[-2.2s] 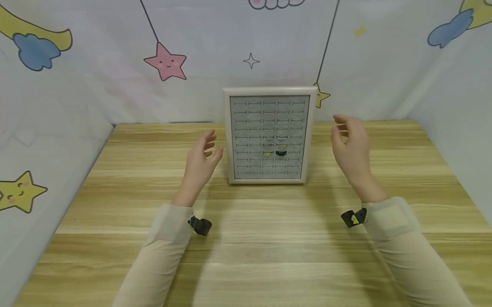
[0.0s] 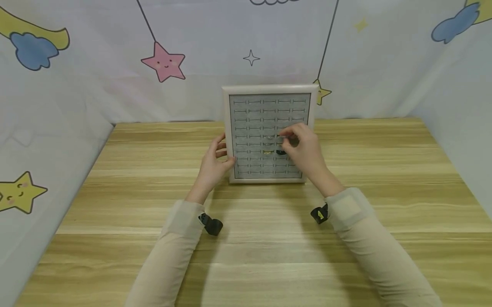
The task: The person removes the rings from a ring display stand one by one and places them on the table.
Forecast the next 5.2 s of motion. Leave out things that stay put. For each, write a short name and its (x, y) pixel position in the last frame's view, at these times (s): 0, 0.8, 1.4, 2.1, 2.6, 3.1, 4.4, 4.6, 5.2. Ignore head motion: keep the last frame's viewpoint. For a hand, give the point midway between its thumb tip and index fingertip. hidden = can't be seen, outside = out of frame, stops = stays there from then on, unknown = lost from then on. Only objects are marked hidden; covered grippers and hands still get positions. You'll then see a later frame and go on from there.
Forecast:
silver ring: (281, 136) (323, 115) (332, 147) (336, 157) stops
right hand: (278, 138) (318, 116) (327, 145) (331, 155) (335, 151) (340, 109) (264, 142) stops

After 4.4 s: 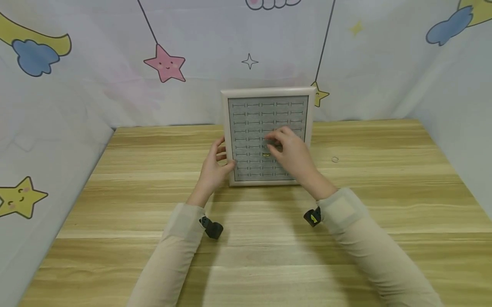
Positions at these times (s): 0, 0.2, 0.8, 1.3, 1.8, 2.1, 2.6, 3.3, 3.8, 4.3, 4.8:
thin pale ring: (268, 140) (268, 140) (268, 139) (273, 137) (324, 120) (343, 127) (347, 154) (344, 159) stops
right hand: (263, 144) (263, 144) (265, 143) (271, 138) (320, 117) (339, 126) (342, 153) (341, 154) (334, 121) (295, 129) (281, 150)

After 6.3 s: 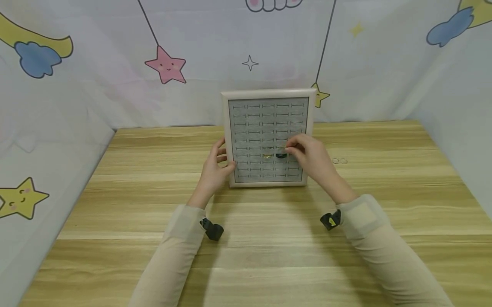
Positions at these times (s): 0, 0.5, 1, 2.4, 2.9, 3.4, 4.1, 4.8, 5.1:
gold band ring: (283, 148) (327, 119) (354, 144) (354, 162) stops
right hand: (282, 148) (323, 121) (348, 141) (348, 137) (312, 121) (282, 151) (276, 159) stops

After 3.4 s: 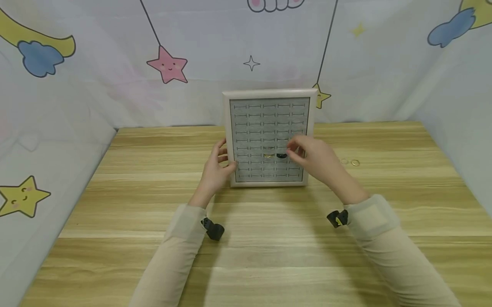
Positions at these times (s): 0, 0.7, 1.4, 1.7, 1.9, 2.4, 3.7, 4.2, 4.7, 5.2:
black ring: (282, 156) (281, 156) (282, 156) (282, 157) (282, 157) (295, 142) (343, 135) (349, 157) (353, 159) (364, 161)
right hand: (283, 151) (277, 159) (279, 159) (280, 159) (280, 160) (289, 150) (338, 133) (344, 154) (349, 158) (361, 160)

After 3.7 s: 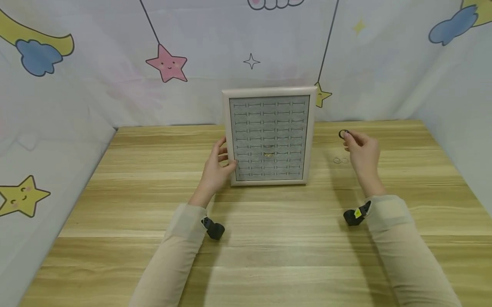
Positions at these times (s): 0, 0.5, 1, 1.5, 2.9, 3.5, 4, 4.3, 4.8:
black ring: (344, 134) (349, 155) (354, 158) (364, 160) hidden (370, 161) stops
right hand: (339, 132) (344, 153) (350, 156) (361, 159) (348, 124) (284, 133) (271, 145) (267, 148) (265, 150)

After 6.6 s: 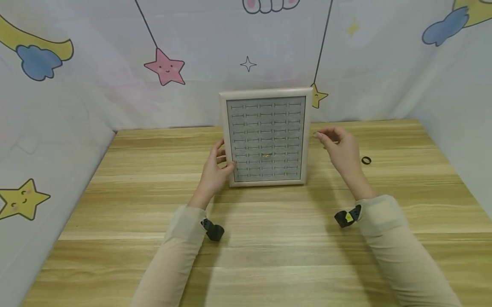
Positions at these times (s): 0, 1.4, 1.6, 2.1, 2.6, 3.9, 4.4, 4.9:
thin dark metal ring: (315, 135) (317, 164) stops
gold ring with ornament: (266, 155) (266, 155) (266, 155) (266, 155) (266, 155) (265, 155) (278, 145) (340, 125)
right hand: (311, 134) (315, 151) (315, 138) (291, 135) (265, 152) (261, 156) (276, 145) (335, 122)

